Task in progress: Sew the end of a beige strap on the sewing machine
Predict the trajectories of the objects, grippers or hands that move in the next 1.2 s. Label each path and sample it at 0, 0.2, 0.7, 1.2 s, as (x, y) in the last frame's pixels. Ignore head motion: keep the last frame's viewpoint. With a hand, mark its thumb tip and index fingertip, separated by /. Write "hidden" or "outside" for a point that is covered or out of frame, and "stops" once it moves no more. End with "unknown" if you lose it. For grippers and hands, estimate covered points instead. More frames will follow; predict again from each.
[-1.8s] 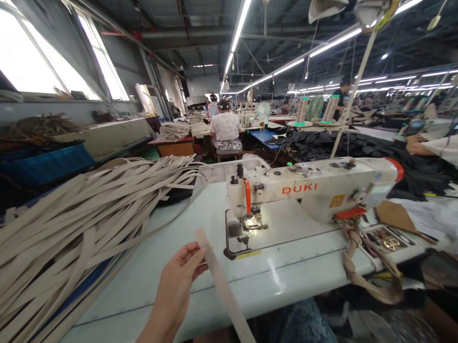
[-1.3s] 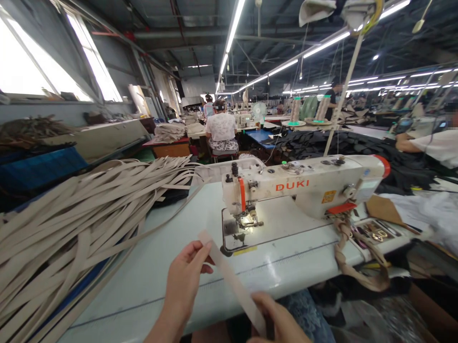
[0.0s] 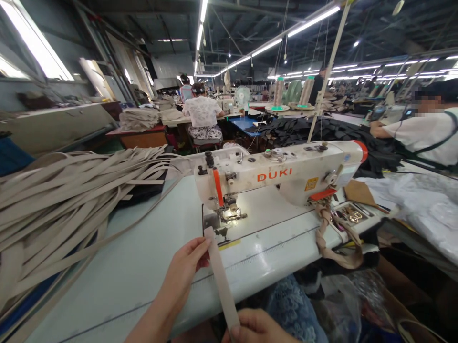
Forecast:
flat beige strap: (223, 284) (223, 283) (226, 277) (229, 273)
left hand: (214, 241)/(213, 246) (210, 239)/(212, 244) (217, 258)/(222, 248) (221, 242)/(227, 235)

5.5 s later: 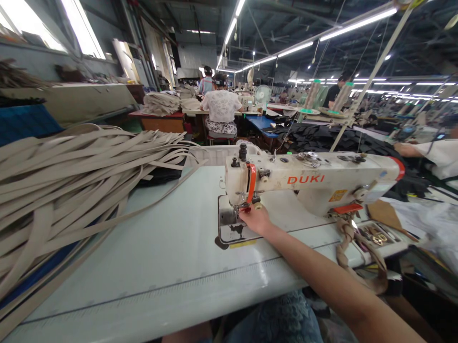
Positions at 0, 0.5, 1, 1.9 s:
right hand: (244, 212)/(241, 213) (248, 213)/(246, 219) (249, 208)/(249, 210) (250, 233)/(248, 234)

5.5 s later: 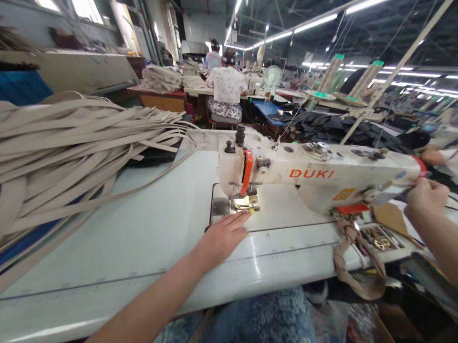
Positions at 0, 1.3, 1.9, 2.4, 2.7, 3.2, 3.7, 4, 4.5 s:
left hand: (245, 234)/(244, 236) (246, 240)/(246, 245) (246, 240)/(247, 242) (249, 245)/(252, 244) (249, 246)/(251, 245) (241, 237)/(242, 230) (215, 218)/(223, 216) (212, 213)/(219, 212) (203, 207)/(209, 207)
right hand: (416, 174)/(420, 177) (236, 202)/(236, 203) (240, 208)/(238, 211) (244, 208)/(246, 216) (244, 210)/(248, 212) (260, 237)/(260, 234) (221, 249)/(217, 234) (239, 227)/(236, 228) (245, 210)/(243, 210)

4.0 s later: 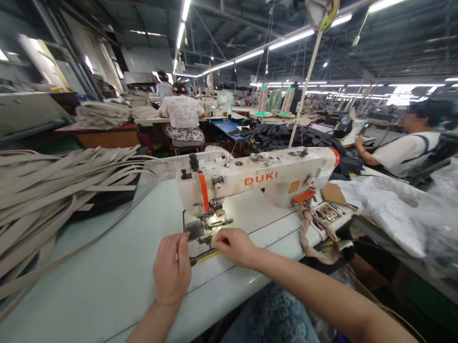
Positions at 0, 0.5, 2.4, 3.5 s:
pink thread snips: hidden hidden (250, 255) (197, 245)
twisted tan tether ribbon: (316, 254) (316, 254) (295, 254) (244, 272)
left hand: (183, 240)/(191, 237) (173, 238)/(180, 235) (245, 261)/(244, 256) (202, 235)/(200, 249)
right hand: (216, 245)/(214, 248) (219, 227)/(218, 228) (245, 279)/(244, 269) (254, 251)/(250, 252)

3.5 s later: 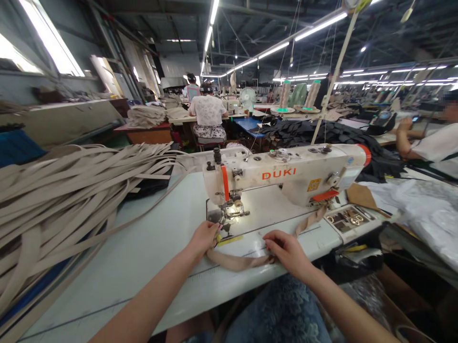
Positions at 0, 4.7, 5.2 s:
flat beige strap: hidden (207, 263) (205, 274)
pink thread snips: (217, 230) (341, 220) (341, 220)
twisted tan tether ribbon: (258, 260) (338, 267) (338, 267)
right hand: (268, 241)/(264, 243) (201, 265)/(193, 289) (214, 305)/(197, 330)

